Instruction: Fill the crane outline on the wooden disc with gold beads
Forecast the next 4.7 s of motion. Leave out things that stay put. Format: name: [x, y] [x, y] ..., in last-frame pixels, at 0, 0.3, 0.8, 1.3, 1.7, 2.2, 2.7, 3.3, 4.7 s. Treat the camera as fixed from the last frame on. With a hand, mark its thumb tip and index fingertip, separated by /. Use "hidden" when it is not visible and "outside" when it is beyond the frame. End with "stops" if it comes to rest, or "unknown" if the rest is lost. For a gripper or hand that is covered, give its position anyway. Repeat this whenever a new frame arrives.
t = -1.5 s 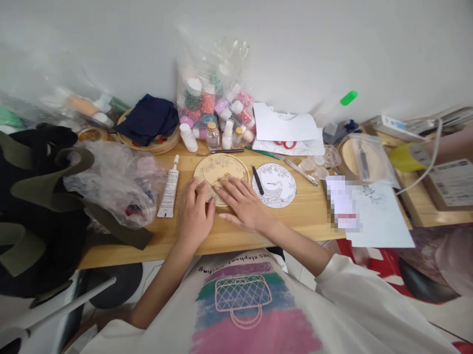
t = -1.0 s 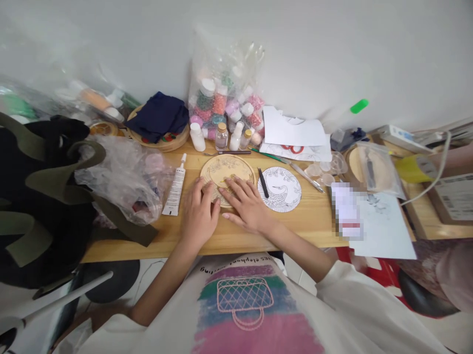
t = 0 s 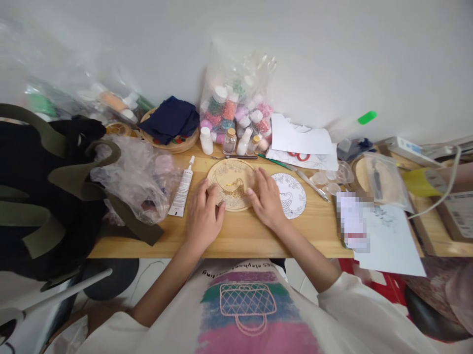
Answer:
left hand: [221, 203]/[219, 186] [222, 203]/[220, 187] [234, 208]/[239, 186] [236, 210]/[244, 190] [236, 210]/[245, 189] [238, 211]/[245, 188] [242, 218]/[247, 205] [232, 203]/[238, 184] [233, 208]/[237, 185]
right hand: [246, 191]/[250, 170] [257, 187]/[254, 175] [268, 183]/[268, 175] [265, 184]/[261, 182] [265, 185]/[261, 182] [266, 183]/[264, 180] [242, 196]/[242, 201] unknown

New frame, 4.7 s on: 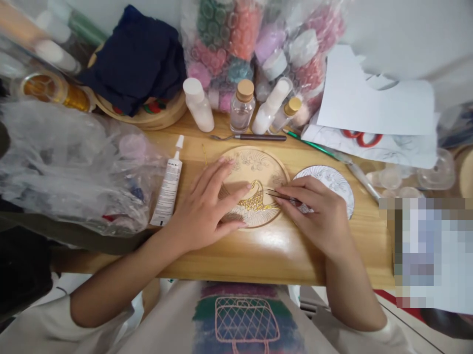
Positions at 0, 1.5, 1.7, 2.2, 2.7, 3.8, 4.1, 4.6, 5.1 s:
black tweezers: [287, 199] [283, 202] [285, 207] [284, 200] [285, 199] [302, 190] [296, 198] [253, 208] [249, 208]
left hand: [242, 218]/[250, 186] [243, 224]/[256, 198] [243, 224]/[256, 197] [241, 217]/[253, 188] [241, 216]/[252, 189] [236, 204]/[249, 186] [227, 194]/[235, 175] stops
right hand: [281, 196]/[273, 193] [278, 198]/[271, 201] [276, 202]/[270, 204] [277, 197]/[268, 197] [279, 195]/[270, 194] [289, 185]/[283, 182] [282, 195]/[276, 187] [253, 212]/[248, 207] [249, 210]/[241, 204]

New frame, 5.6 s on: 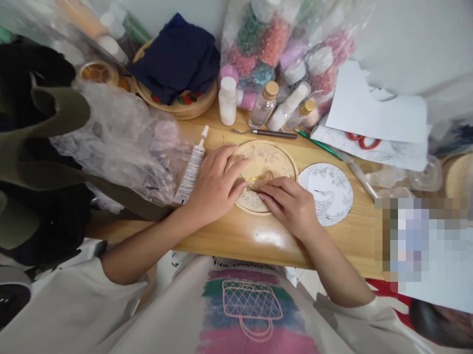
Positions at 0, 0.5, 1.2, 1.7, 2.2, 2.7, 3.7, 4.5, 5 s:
black tweezers: [261, 194] [261, 193] [261, 194] [261, 194] [292, 180] [261, 192] [275, 185] [274, 185] [262, 192]
right hand: [262, 194]/[255, 189] [261, 195]/[254, 190] [261, 195]/[254, 190] [260, 195]/[254, 190] [285, 179]/[280, 174] [264, 193]/[256, 191] [273, 186]/[266, 180] [272, 187]/[265, 180] [263, 195]/[255, 190]

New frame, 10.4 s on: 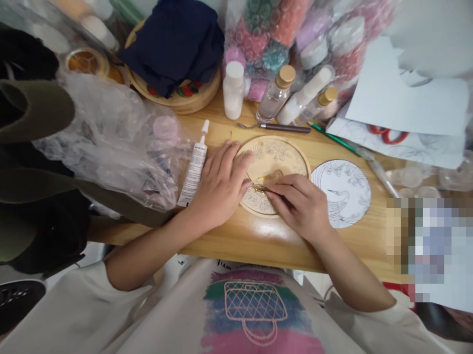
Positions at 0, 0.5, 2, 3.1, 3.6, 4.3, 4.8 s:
black tweezers: [270, 192] [270, 192] [298, 180] [318, 168] [325, 165] [323, 168] [323, 176]
left hand: [245, 180]/[252, 156] [245, 181]/[251, 156] [252, 187]/[256, 156] [243, 173]/[252, 146] [235, 171]/[253, 154] [243, 175]/[256, 153] [255, 219]/[262, 151]
right hand: [270, 193]/[264, 189] [270, 193]/[265, 192] [293, 179]/[288, 177] [315, 167]/[313, 168] [323, 164]/[320, 165] [321, 167]/[317, 169] [311, 173]/[307, 172]

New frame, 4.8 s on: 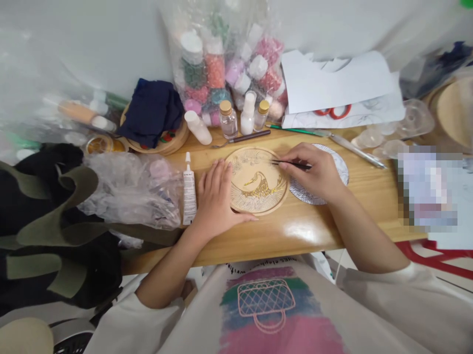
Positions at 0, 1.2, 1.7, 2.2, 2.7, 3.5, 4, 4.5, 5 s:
black tweezers: [290, 163] [363, 158] [352, 161] [351, 162] [354, 159] [336, 165] [334, 165] stops
left hand: [254, 218]/[234, 161] [253, 208]/[233, 164] [253, 207]/[233, 166] [254, 208]/[234, 167] [256, 206]/[234, 167] [255, 204]/[234, 167] stops
right hand: [279, 165]/[278, 165] [357, 159]/[356, 158] [347, 165]/[343, 160] [346, 164]/[342, 160] [351, 161]/[344, 153] [333, 166]/[327, 158] [332, 166]/[325, 158] [328, 168]/[323, 158] [327, 169]/[323, 157]

